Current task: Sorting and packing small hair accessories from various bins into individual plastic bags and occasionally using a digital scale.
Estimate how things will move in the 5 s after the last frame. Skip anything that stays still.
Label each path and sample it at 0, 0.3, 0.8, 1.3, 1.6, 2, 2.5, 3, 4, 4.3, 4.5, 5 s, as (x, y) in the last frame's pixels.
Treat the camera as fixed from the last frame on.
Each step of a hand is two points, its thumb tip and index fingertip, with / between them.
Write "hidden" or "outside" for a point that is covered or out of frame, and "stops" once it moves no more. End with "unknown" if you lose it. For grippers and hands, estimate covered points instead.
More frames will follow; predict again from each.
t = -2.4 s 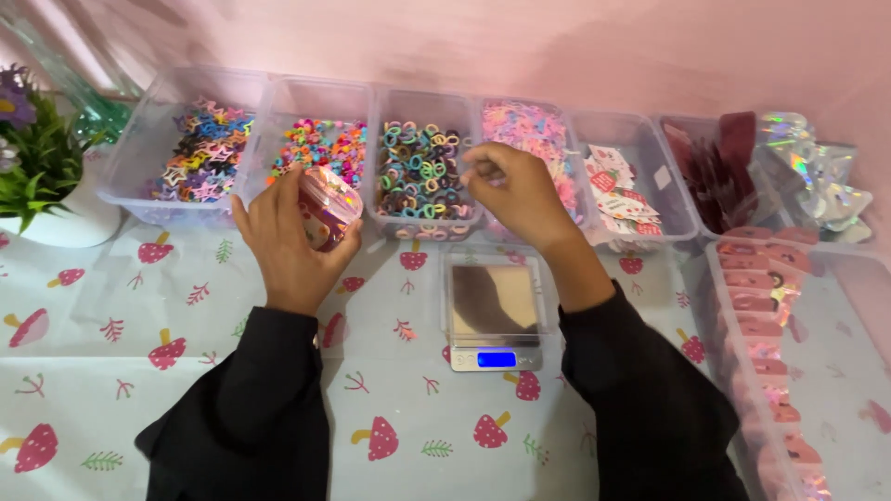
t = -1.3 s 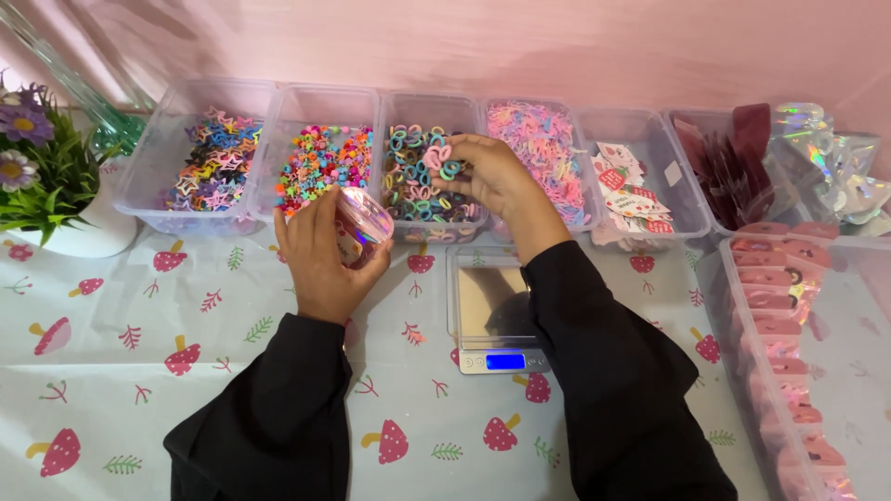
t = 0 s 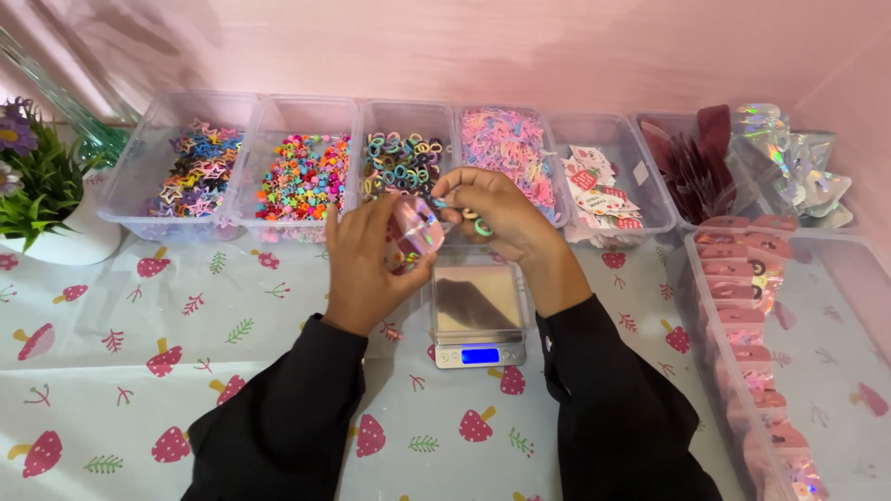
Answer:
pink holographic pouch: (415, 230) (443, 231) (447, 238) (442, 233) (440, 229) (442, 231) (434, 225) (428, 223) (436, 224) (432, 222) (434, 222) (445, 230)
bunch of small colorful hair ties: (471, 218) (485, 225) (479, 208) (485, 212) (491, 205) (484, 203) (508, 202) (483, 186) (489, 190) (509, 191) (498, 195) (484, 197)
left hand: (436, 257)/(399, 192) (464, 256)/(432, 192) (467, 265)/(434, 201) (461, 257)/(430, 199) (460, 252)/(422, 192) (465, 254)/(426, 194) (458, 248)/(417, 187) (452, 245)/(412, 186) (457, 246)/(416, 189) (453, 242)/(413, 186) (456, 243)/(416, 187) (465, 252)/(429, 196)
right hand: (446, 199)/(438, 189) (454, 207)/(450, 200) (452, 214)/(452, 217) (463, 210)/(455, 209) (470, 204)/(465, 187) (454, 208)/(447, 198) (498, 156)/(485, 165) (466, 196)/(466, 167) (458, 185)/(456, 177) (499, 174)/(486, 158) (487, 174)/(484, 169) (456, 205)/(457, 193)

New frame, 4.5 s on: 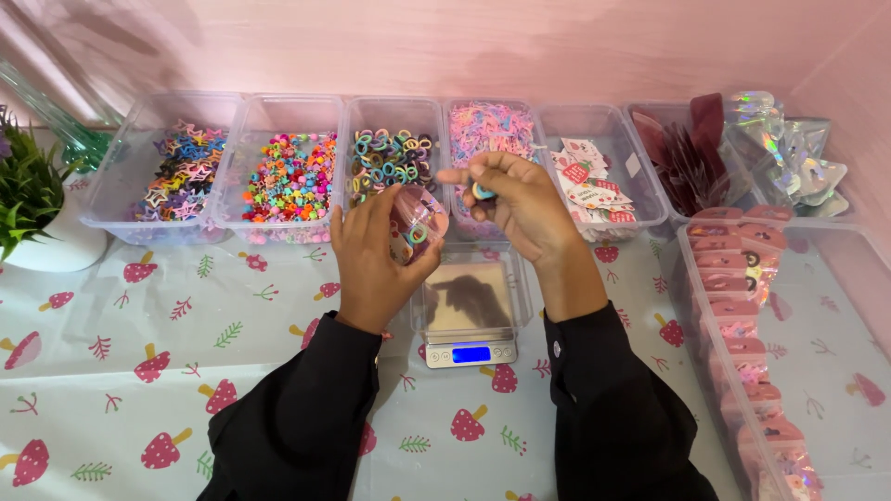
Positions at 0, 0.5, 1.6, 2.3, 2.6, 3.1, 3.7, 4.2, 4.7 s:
pink holographic pouch: (419, 223) (431, 230) (423, 224) (432, 232) (433, 233) (422, 226) (438, 236) (440, 237) (434, 233)
bunch of small colorful hair ties: (483, 193) (468, 195) (487, 193) (470, 204) (469, 205) (482, 190) (434, 248) (438, 245) (431, 240)
left hand: (442, 243)/(399, 187) (452, 252)/(413, 196) (447, 244)/(401, 188) (459, 254)/(416, 195) (459, 253)/(415, 196) (444, 243)/(404, 192) (465, 257)/(428, 202) (465, 260)/(428, 203) (457, 253)/(420, 196)
right hand: (471, 173)/(468, 167) (440, 205)/(441, 192) (472, 168)/(460, 163) (428, 203)/(432, 202) (426, 192)/(422, 192) (473, 190)/(466, 157) (451, 191)/(425, 168) (476, 215)/(446, 164) (470, 188)/(473, 166)

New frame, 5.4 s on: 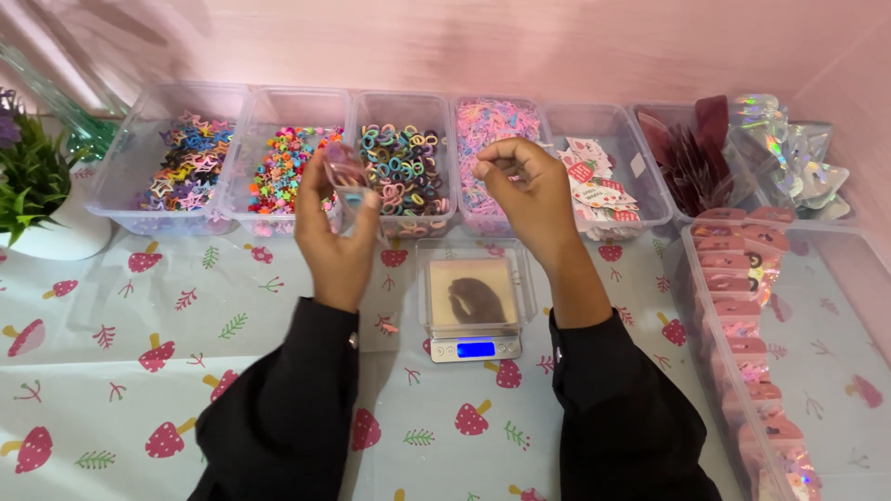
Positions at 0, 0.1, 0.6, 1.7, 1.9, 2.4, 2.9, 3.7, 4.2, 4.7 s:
pink holographic pouch: (347, 177) (326, 166) (289, 193) (427, 218) (426, 222) (424, 222) (411, 214) (432, 225) (437, 236) (435, 232)
bunch of small colorful hair ties: (351, 195) hidden hidden (419, 235) (422, 234) (420, 235) (427, 239) (438, 245) (444, 252) (437, 247)
small pink hair tie: hidden hidden hidden (444, 188) (432, 201) (430, 208) (416, 212) (429, 212) (444, 229) (437, 228)
left hand: (374, 199)/(328, 155) (345, 187)/(304, 148) (315, 185)/(242, 150) (448, 245)/(420, 179) (447, 244)/(421, 180) (449, 243)/(418, 180) (440, 235)/(390, 168) (432, 224)/(423, 197) (434, 225)/(428, 211) (424, 216)/(422, 208)
right hand: (481, 166)/(480, 158) (468, 164)/(468, 157) (400, 177)/(397, 166) (445, 186)/(440, 175) (437, 197)/(426, 183) (435, 197)/(429, 191) (429, 218)/(422, 213) (438, 217)/(430, 204) (447, 220)/(439, 212) (436, 215)/(445, 182)

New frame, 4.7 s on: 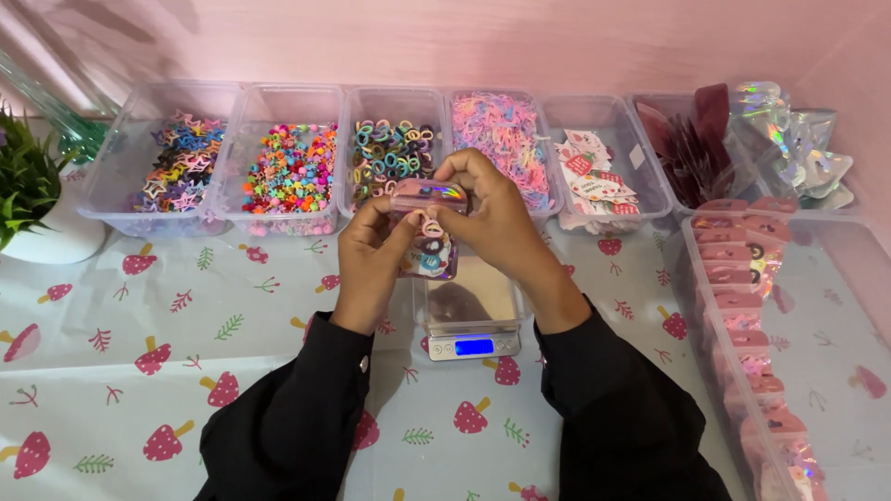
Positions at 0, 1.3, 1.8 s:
left hand: (418, 215)/(416, 207) (393, 212)/(406, 221) (402, 216)/(412, 232)
right hand: (430, 214)/(438, 180) (439, 211)/(434, 209) (437, 205)/(435, 217)

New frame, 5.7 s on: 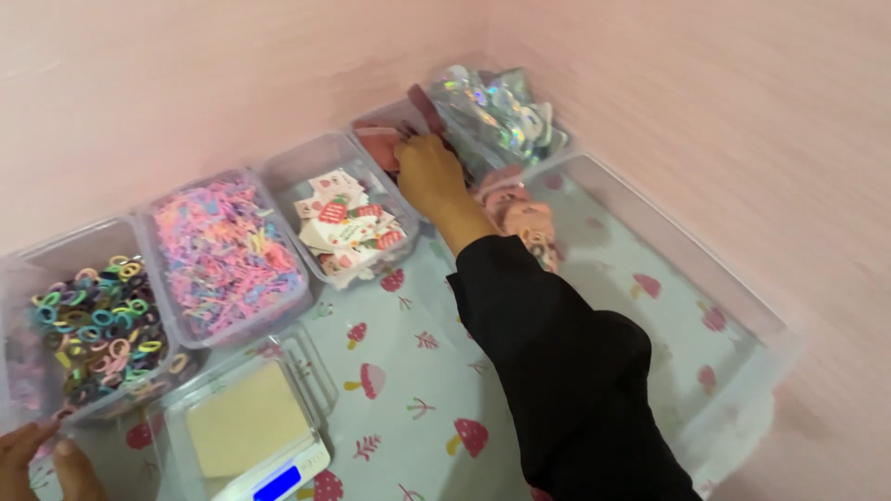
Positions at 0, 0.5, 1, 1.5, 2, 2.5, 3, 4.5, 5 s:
pink holographic pouch: (381, 143) (378, 147) (351, 137) (160, 390) outside (7, 427) (59, 430) outside outside
right hand: (414, 165)/(403, 160) (389, 165)/(387, 170) (378, 142)/(383, 158) (180, 344)/(147, 342) (42, 430)/outside (51, 434)/outside (68, 413)/(18, 406) (104, 341)/(84, 338) (114, 324)/(83, 304)

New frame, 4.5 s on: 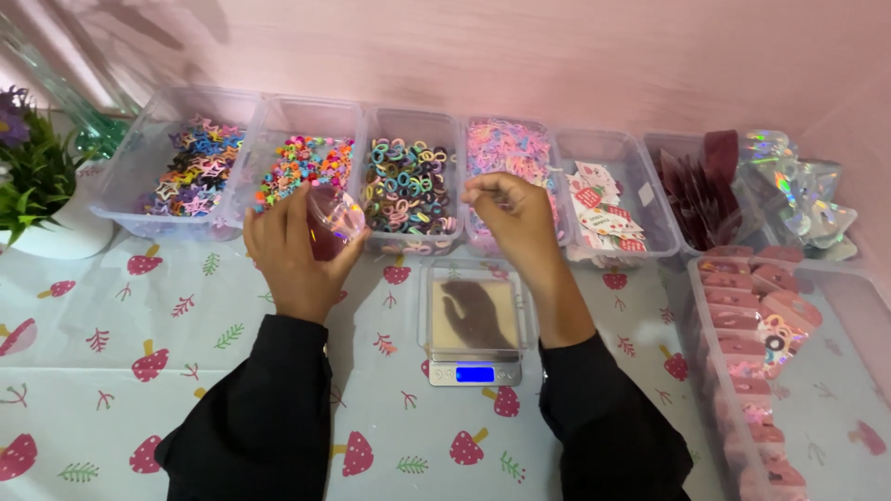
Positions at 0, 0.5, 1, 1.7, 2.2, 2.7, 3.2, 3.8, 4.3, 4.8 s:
pink holographic pouch: (333, 223) (332, 223) (366, 231) (388, 240) (397, 253) (395, 250) (386, 245) (382, 248) (332, 221) (326, 218)
small white printed thank-you card: hidden hidden (620, 222) (606, 172) (420, 236) (401, 241) (387, 241) (381, 254) (329, 230) (321, 231)
left hand: (367, 228)/(308, 184) (364, 229)/(306, 190) (395, 239)/(351, 194) (415, 249)/(376, 207) (424, 261)/(387, 211) (422, 260)/(384, 210) (410, 251)/(371, 206) (409, 253)/(377, 209) (363, 226)/(306, 188) (359, 220)/(297, 181)
right hand: (472, 195)/(462, 186) (450, 187)/(441, 162) (623, 222)/(631, 214) (620, 177)/(617, 159) (431, 218)/(424, 209) (401, 220)/(398, 216) (407, 235)/(401, 226) (379, 252)/(375, 219) (445, 196)/(443, 181) (408, 232)/(402, 217)

